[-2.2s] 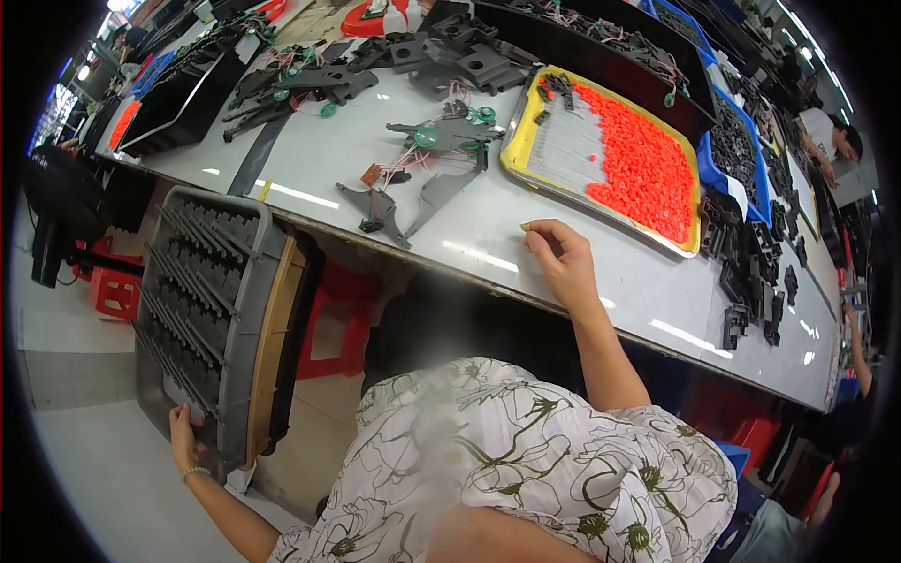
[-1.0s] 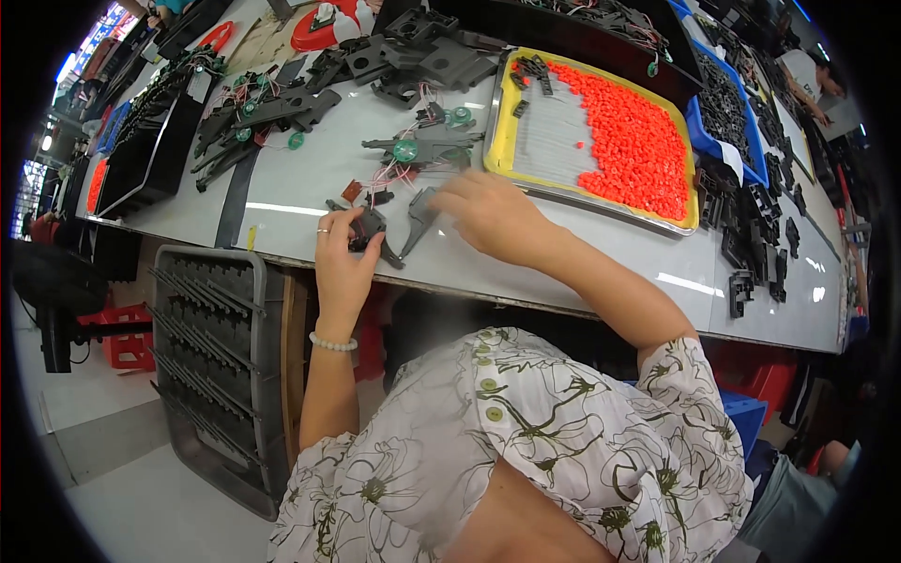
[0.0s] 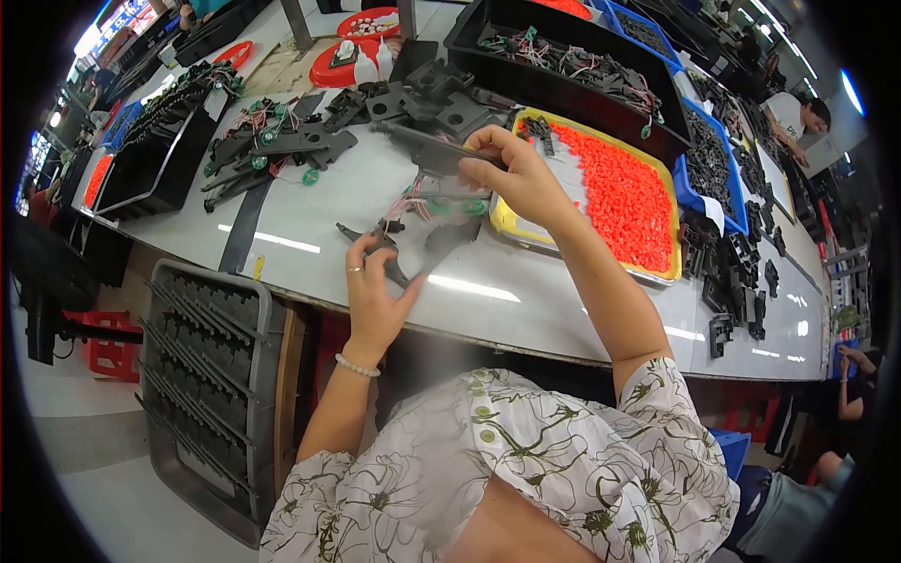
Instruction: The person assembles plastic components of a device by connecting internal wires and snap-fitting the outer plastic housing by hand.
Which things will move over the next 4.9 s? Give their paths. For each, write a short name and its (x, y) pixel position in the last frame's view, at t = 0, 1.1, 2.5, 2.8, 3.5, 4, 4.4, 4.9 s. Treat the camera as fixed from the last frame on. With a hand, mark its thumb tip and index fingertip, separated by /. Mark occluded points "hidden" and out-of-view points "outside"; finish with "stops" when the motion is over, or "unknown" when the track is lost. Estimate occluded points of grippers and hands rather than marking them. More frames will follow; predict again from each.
long dark plastic cover with attached wired components: (439, 151) (565, 95) (621, 223) (603, 239) (603, 271) (615, 249) (602, 285) (624, 251)
dark plastic housing with round hole: hidden hidden (524, 195) (551, 249) (547, 246) (533, 262) (557, 293) (550, 277)
left hand: (420, 278)/(394, 248) (430, 237)/(418, 204) (515, 159)/(519, 170) (540, 227)/(548, 230) (555, 281)/(553, 202) (548, 296)/(545, 225) (555, 328)/(582, 274) (566, 313)/(569, 243)
right hand: (461, 167)/(465, 160) (608, 138)/(592, 101) (607, 241)/(606, 219) (590, 259)/(583, 257) (603, 242)/(574, 239) (615, 273)/(601, 253) (620, 278)/(601, 256) (618, 275)/(614, 263)

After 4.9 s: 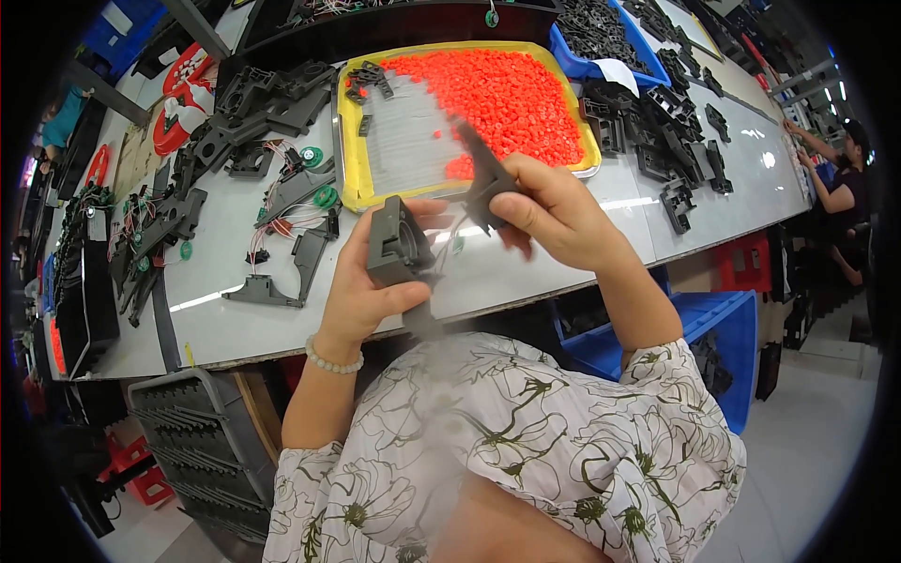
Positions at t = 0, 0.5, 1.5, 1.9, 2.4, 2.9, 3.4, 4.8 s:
long dark plastic cover with attached wired components: (486, 177) (443, 224) (425, 250) (411, 240) (415, 246) (295, 210) (276, 249) (317, 239)
dark plastic housing with round hole: (401, 253) (427, 257) (432, 277) (422, 271) (403, 285) (348, 267) (333, 288) (365, 283)
small dark button holder: (365, 125) (365, 125) (365, 125) (365, 125) (365, 125) (365, 125) (365, 125) (412, 151)
left hand: (433, 291)/(418, 198) (452, 286)/(422, 190) (464, 298)/(454, 240) (462, 300)/(452, 245) (432, 311)/(417, 240) (288, 288)/(359, 189) (280, 305)/(346, 223) (321, 280)/(391, 238)
right hand: (488, 211)/(482, 196) (480, 243)/(473, 216) (463, 262)/(453, 242) (458, 257)/(445, 234) (456, 255)/(433, 228) (586, 148)/(587, 137) (435, 130)/(432, 121) (424, 154)/(414, 143)

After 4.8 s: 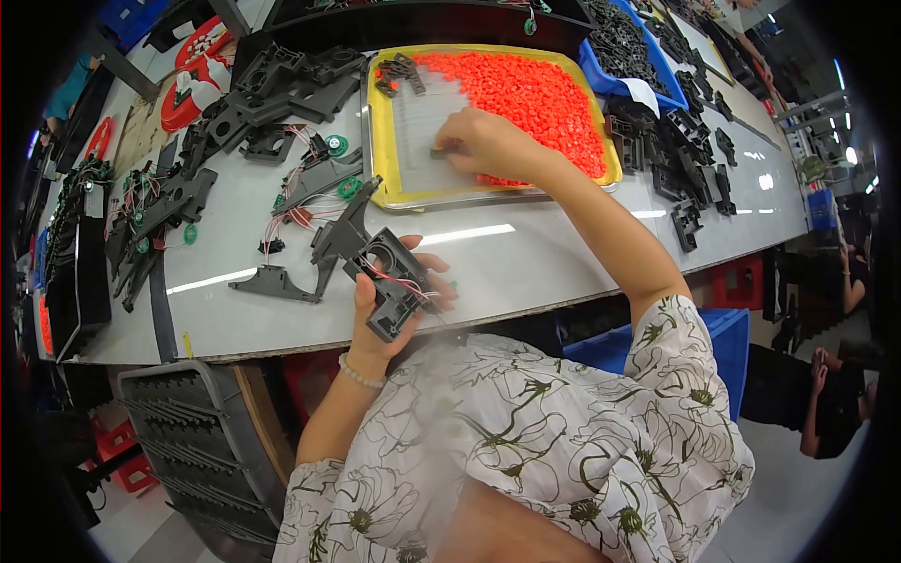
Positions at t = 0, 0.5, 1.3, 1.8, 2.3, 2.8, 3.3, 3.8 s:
small orange button: hidden hidden hidden hidden (473, 106) (465, 121) (456, 137) (446, 155)
right hand: (452, 154)/(442, 142) (486, 126)/(480, 123) (467, 164)/(459, 156) (491, 130)/(482, 121) (482, 111)/(479, 106) (452, 150)/(447, 146) (448, 146)/(444, 141) (464, 146)/(457, 131)

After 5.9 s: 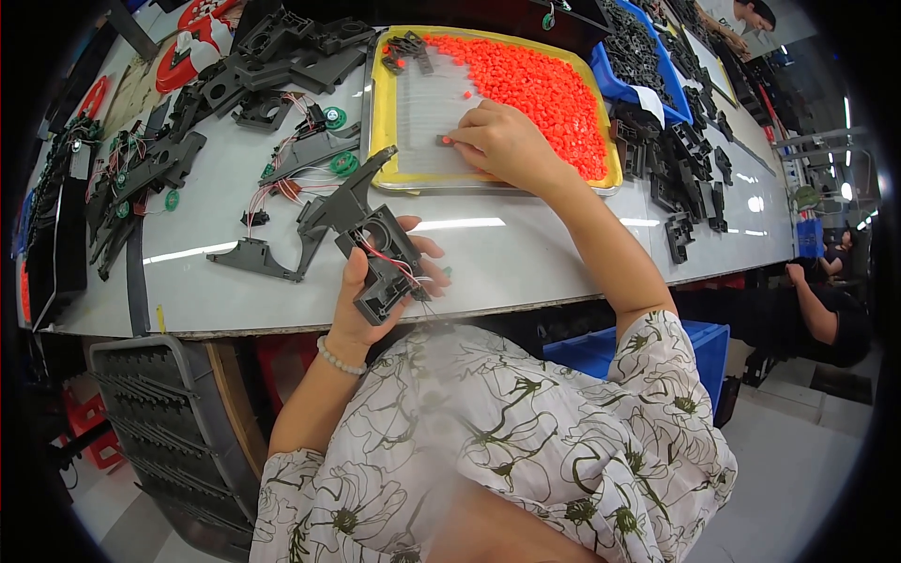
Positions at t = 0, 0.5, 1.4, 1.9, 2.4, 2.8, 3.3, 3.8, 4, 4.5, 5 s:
long dark plastic cover with attached wired components: (346, 205) (333, 216) (390, 339) (257, 271) (316, 280) (364, 277) (339, 230) (294, 222) (299, 215) (282, 210) (291, 232)
dark plastic housing with round hole: (383, 260) (375, 271) (357, 292) (350, 249) (377, 254) (383, 249) (386, 254) (373, 241) (378, 236) (360, 229) (365, 238)
small dark button holder: (449, 141) (448, 139) (441, 229) (416, 238) (414, 242) (410, 240) (405, 238) (416, 232) (423, 232) (403, 225) (411, 231)
small orange button: (446, 139) (445, 138) (440, 229) (417, 237) (414, 242) (410, 241) (405, 240) (410, 232) (418, 234) (398, 227) (405, 231)
left hand: (343, 248)/(415, 218) (336, 262)/(406, 225) (412, 330)/(375, 201) (354, 322)/(329, 151) (395, 329)/(376, 167) (410, 319)/(379, 180) (393, 307)/(377, 164) (371, 297)/(364, 150) (376, 286)/(372, 147) (372, 235)/(354, 151) (393, 244)/(356, 150)
right hand: (465, 147)/(459, 139) (470, 150)/(454, 136) (480, 241)/(476, 231) (464, 249)/(454, 242) (458, 272)/(447, 256) (454, 273)/(455, 258) (447, 257)/(431, 248) (446, 259)/(446, 193) (419, 296)/(407, 231) (439, 266)/(441, 238) (456, 302)/(455, 252)

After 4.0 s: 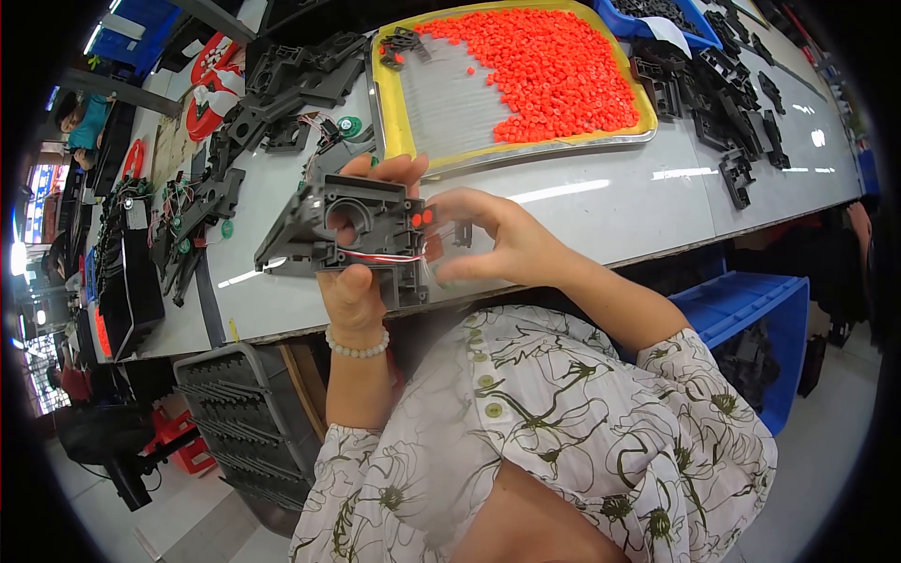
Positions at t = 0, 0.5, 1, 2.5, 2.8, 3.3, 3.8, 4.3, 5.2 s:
long dark plastic cover with attached wired components: (297, 228) (296, 224) (304, 241) (329, 266) (328, 270) (335, 273) (314, 295) (313, 277) (303, 248)
left hand: (362, 278)/(361, 151) (375, 230)/(354, 157) (392, 235)/(352, 157) (400, 236)/(362, 156) (400, 237)/(361, 157) (401, 240)/(360, 157) (390, 254)/(347, 166) (393, 248)/(355, 164) (375, 222)/(347, 154)
right hand: (445, 278)/(422, 218) (461, 246)/(451, 220) (475, 280)/(462, 231) (444, 238)/(443, 212) (440, 234)/(438, 209) (439, 238)/(443, 214) (432, 244)/(437, 221) (439, 235)/(437, 207) (452, 266)/(444, 235)

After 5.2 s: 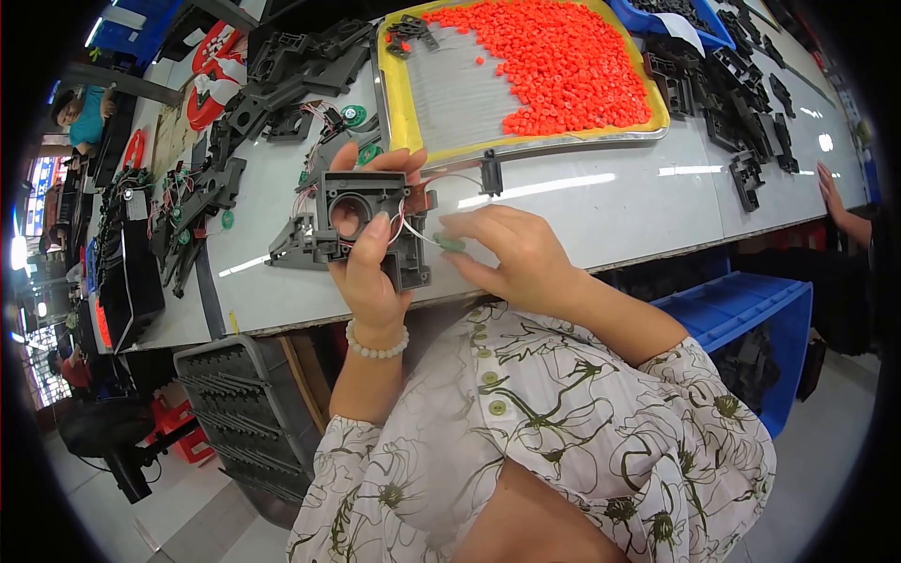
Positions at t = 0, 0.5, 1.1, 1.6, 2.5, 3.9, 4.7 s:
long dark plastic cover with attached wired components: (304, 242) (347, 233) (351, 234) (351, 230) (328, 235) (328, 259) (357, 265)
dark plastic housing with round hole: (369, 220) (391, 218) (394, 224) (397, 221) (388, 226) (399, 227) (402, 229)
left hand: (380, 215)/(351, 143) (384, 294)/(394, 151) (358, 294)/(411, 172) (366, 281)/(402, 173) (378, 204)/(384, 158) (398, 208)/(380, 156) (411, 212)/(394, 170)
right hand: (459, 261)/(451, 228) (447, 247)/(422, 225) (427, 241)/(416, 212) (426, 220)/(411, 198) (457, 237)/(451, 221) (452, 256)/(465, 266) (448, 254)/(449, 254)

